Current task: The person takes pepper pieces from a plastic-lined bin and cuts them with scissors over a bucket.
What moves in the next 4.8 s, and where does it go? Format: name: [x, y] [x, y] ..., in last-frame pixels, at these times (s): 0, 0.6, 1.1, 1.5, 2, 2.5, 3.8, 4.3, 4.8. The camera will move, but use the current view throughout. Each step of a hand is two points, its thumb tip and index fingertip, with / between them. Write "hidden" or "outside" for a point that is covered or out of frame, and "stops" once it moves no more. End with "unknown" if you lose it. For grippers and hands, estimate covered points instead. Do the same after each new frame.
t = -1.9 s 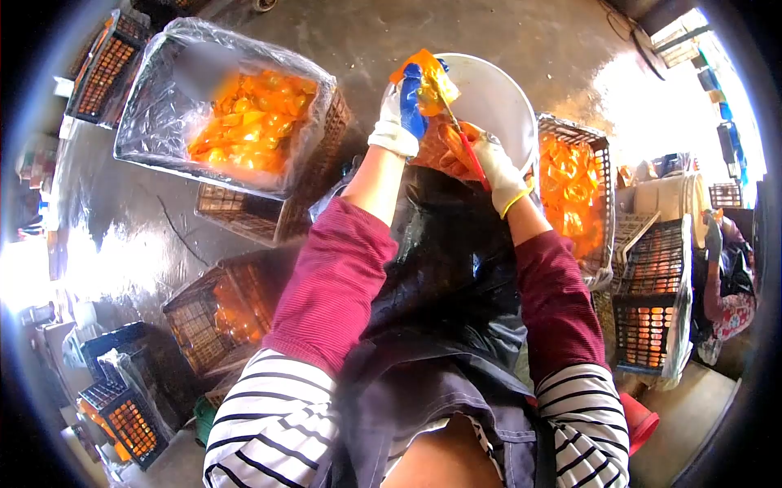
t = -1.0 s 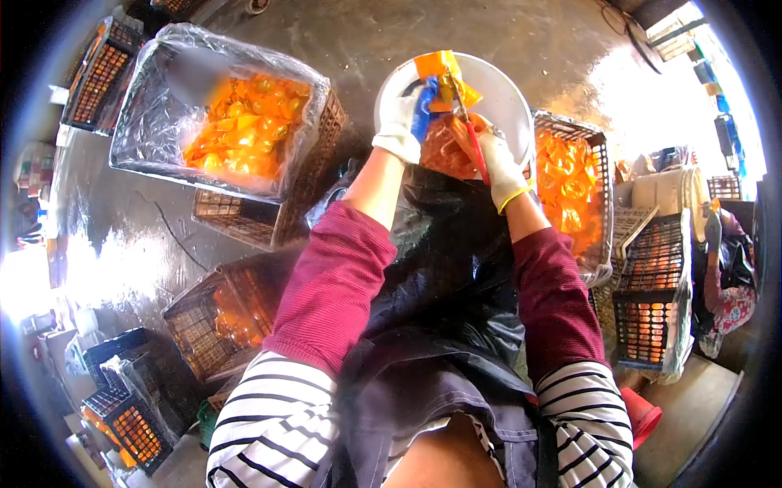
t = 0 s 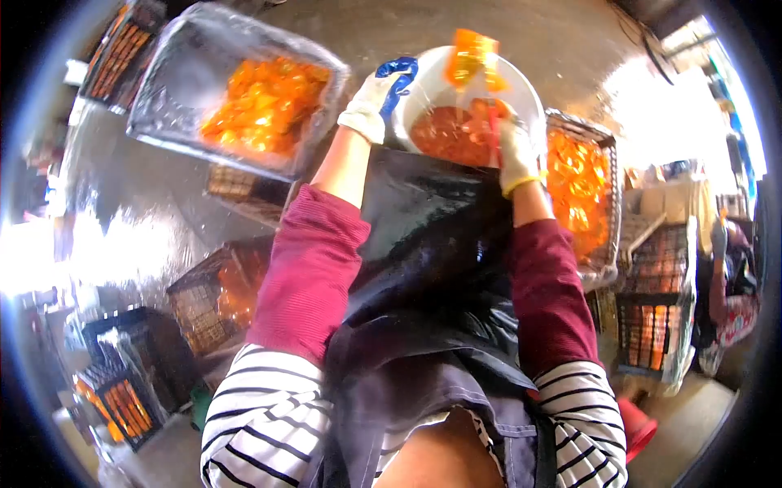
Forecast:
red-handled scissors: [492, 124] [515, 123] [509, 122] [500, 118] [501, 113] [484, 111] [475, 127] stops
plastic-lined bin of peppers: [238, 95] [236, 101] [231, 128] [227, 154] [232, 150] stops
orange pepper piece: hidden hidden hidden hidden hidden [285, 136] [443, 81] [456, 92] [455, 90]
left hand: [408, 83]/[415, 74] [302, 155]/[298, 149] [295, 193]/[294, 186] [312, 224]/[301, 207] [298, 115]/[268, 106] [292, 140]/[284, 140] [424, 63]/[436, 67] [449, 95]/[441, 93] [445, 81]/[440, 82]
right hand: [494, 109]/[486, 103] [540, 103]/[511, 96] [523, 98]/[495, 95] [500, 93]/[475, 96] [500, 93]/[483, 97] [472, 98]/[461, 104] [461, 124]/[459, 120] [458, 128]/[461, 121] [470, 125]/[459, 120]

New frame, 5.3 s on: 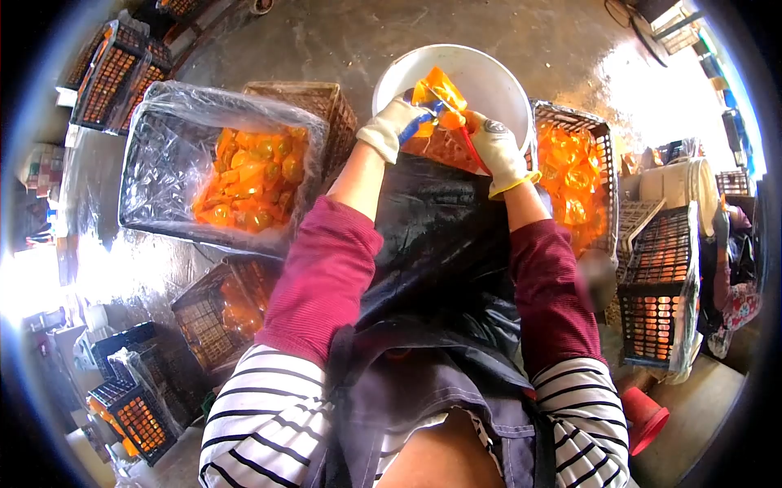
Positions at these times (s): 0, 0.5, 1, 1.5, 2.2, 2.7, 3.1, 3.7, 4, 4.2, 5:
red-handled scissors: [464, 129] [506, 138] [509, 127] [499, 129] [448, 137] [451, 133] [451, 133] [451, 131] [452, 132] [455, 130] [455, 125]
orange pepper piece: [439, 95] [514, 71] hidden hidden hidden hidden hidden hidden hidden hidden hidden
orange pepper piece: hidden hidden [300, 149] [282, 142] [415, 83] [424, 82] [436, 94] [429, 95] [429, 94] [433, 92] [437, 86]
left hand: [437, 104]/[431, 96] [338, 98]/[330, 92] [308, 156]/[289, 147] [260, 140]/[270, 126] [389, 66]/[402, 61] [421, 86]/[418, 75] [434, 99]/[429, 88] [421, 85]/[419, 86] [425, 89]/[426, 91] [423, 85]/[423, 82] [429, 91]/[416, 77]
right hand: [460, 126]/[461, 117] [516, 104]/[498, 94] [534, 102]/[497, 92] [505, 103]/[483, 98] [429, 137]/[428, 134] [438, 132]/[438, 126] [439, 130]/[440, 124] [438, 130]/[434, 128] [438, 132]/[433, 132] [438, 127]/[431, 127] [445, 123]/[442, 125]

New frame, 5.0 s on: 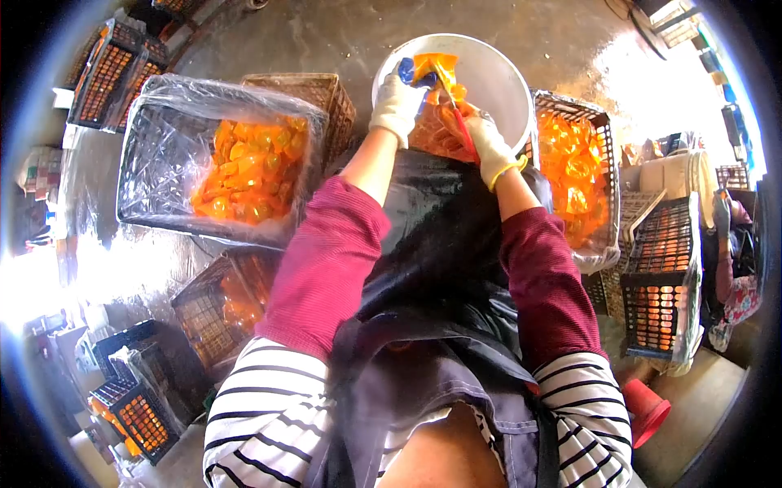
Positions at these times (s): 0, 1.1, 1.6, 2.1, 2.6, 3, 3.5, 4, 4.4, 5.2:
red-handled scissors: [456, 112] [498, 110] [480, 109] [451, 122] [450, 125] [445, 123] [451, 118] [451, 118] [456, 116] [476, 120]
orange pepper piece: hidden hidden [278, 118] [421, 80] [395, 74] [407, 79] [426, 67] [435, 86] [437, 78] [459, 66]
left hand: [430, 78]/[416, 65] [311, 140]/[297, 134] [270, 115]/[275, 112] [396, 67]/[412, 60] [381, 61]/[389, 61] [389, 62]/[405, 60] [415, 90]/[424, 91] [414, 96]/[408, 97] [417, 71]/[426, 68] [392, 78]/[385, 60]
right hand: [446, 110]/[443, 112] [513, 83]/[481, 77] [472, 93]/[451, 97] [433, 125]/[431, 120] [433, 126]/[431, 121] [432, 127]/[434, 127] [436, 121]/[438, 116] [437, 120]/[439, 116] [438, 115]/[436, 112] [477, 110]/[473, 101]

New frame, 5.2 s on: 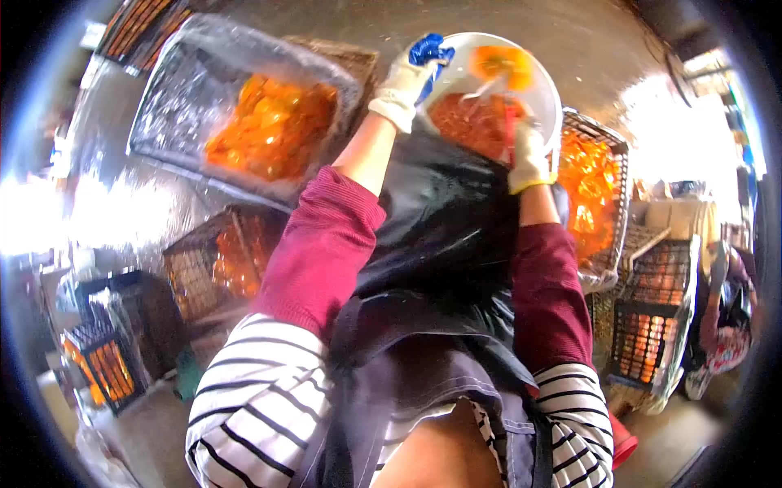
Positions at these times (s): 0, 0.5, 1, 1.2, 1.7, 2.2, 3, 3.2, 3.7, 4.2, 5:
red-handled scissors: [508, 120] [538, 114] [526, 110] [525, 114] [510, 108] [510, 109] [499, 103] [492, 102] [502, 113] [494, 113] [532, 94]
orange pepper piece: hidden hidden hidden hidden hidden hidden hidden hidden hidden [318, 122] [324, 62]
left hand: [437, 62]/[433, 45] [315, 116]/[301, 92] [321, 112]/[320, 112] [322, 112]/[317, 108] [339, 84]/[339, 80] [328, 85]/[331, 82] [326, 111]/[312, 89] [325, 104]/[324, 102] [321, 130]/[319, 127] [326, 136]/[311, 123] [319, 58]/[329, 56]
right hand: [512, 109]/[508, 101] [563, 97]/[528, 80] [534, 87]/[511, 85] [530, 91]/[507, 90] [508, 86]/[491, 89] [503, 92]/[488, 95] [490, 87]/[478, 94] [489, 89]/[473, 95] [502, 100]/[480, 103] [492, 106]/[475, 107] [533, 88]/[512, 80]

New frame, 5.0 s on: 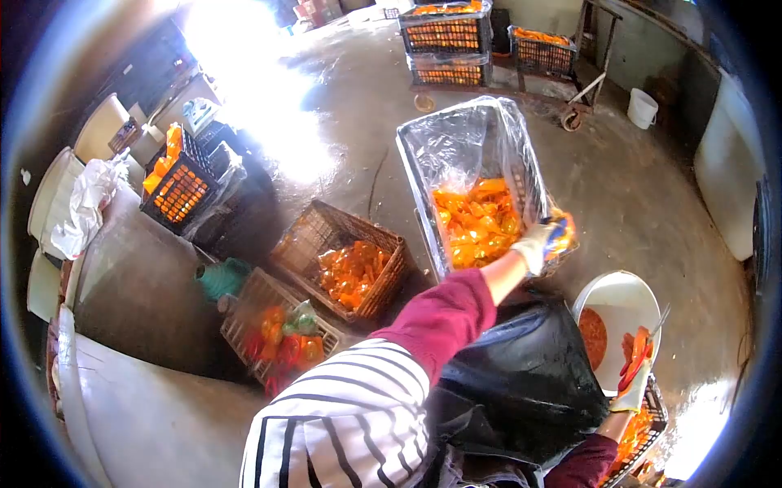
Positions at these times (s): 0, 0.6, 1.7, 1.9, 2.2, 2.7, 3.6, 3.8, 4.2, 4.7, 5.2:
red-handled scissors: [644, 348] [615, 355] [614, 348] [613, 346] [615, 346] [613, 348] [641, 379] [639, 367] [637, 353] [634, 342] [635, 357]
plastic-lined bin of peppers: [477, 189] [477, 189] [477, 189] [477, 189] [477, 189] [477, 189] [477, 189] [477, 189] [477, 189] [475, 207] [496, 211]
orange pepper piece: [561, 231] [619, 288] [621, 317] [622, 314] [629, 309] [622, 315] hidden hidden hidden hidden hidden
left hand: [562, 226]/[566, 230] [623, 265]/[629, 277] [614, 306]/[610, 305] [615, 299]/[611, 296] [629, 291]/[628, 290] [616, 305]/[617, 302] [549, 225]/[548, 226] [556, 235]/[553, 237] [551, 239]/[549, 230] [548, 236]/[546, 234] [596, 245]/[590, 246]
right hand: [648, 345]/[640, 331] [609, 346]/[609, 343] [608, 342]/[611, 340] [608, 342]/[613, 339] [607, 344]/[610, 340] [608, 344]/[610, 342] [664, 377]/[655, 360] [660, 359]/[650, 343] [656, 342]/[644, 330] [645, 329]/[632, 322] [646, 343]/[636, 336]

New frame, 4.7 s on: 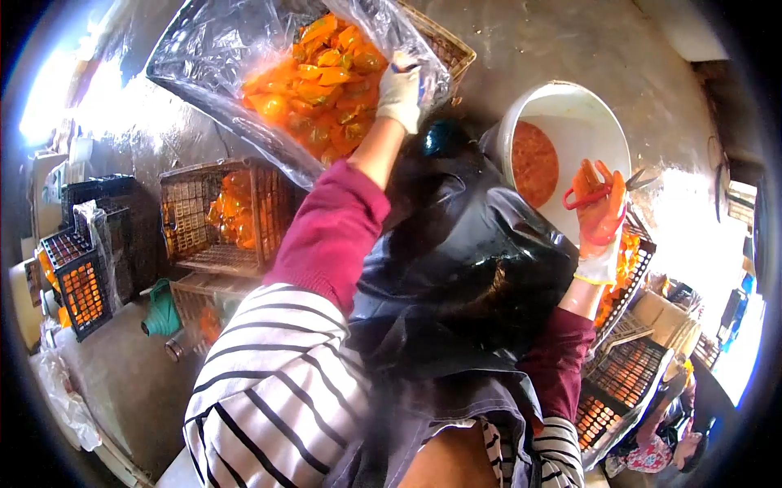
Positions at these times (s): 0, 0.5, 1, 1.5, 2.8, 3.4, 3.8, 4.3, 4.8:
red-handled scissors: [606, 195] [611, 215] [620, 205] [612, 215] [601, 196] [597, 197] [578, 205] [573, 191] [577, 186]
plastic-lined bin of peppers: [299, 76] [309, 82] [323, 62] [422, 111] [317, 76] stops
orange pepper piece: hidden hidden hidden hidden [406, 89] [413, 78] [554, 108] [575, 132] [590, 141]
left hand: [423, 63]/[419, 62] [507, 64]/[497, 68] [522, 78]/[518, 69] [571, 55]/[559, 40] [412, 105]/[400, 75] [402, 54]/[421, 53] [563, 87]/[567, 86] [581, 102]/[578, 108] [586, 147]/[586, 134]
right hand: [620, 179]/[597, 164] [625, 199]/[606, 182] [620, 189]/[608, 172] [624, 210]/[619, 188] [609, 186]/[592, 171] [606, 192]/[586, 174] [572, 188]/[566, 181] [564, 186]/[558, 178] [566, 182]/[570, 177]

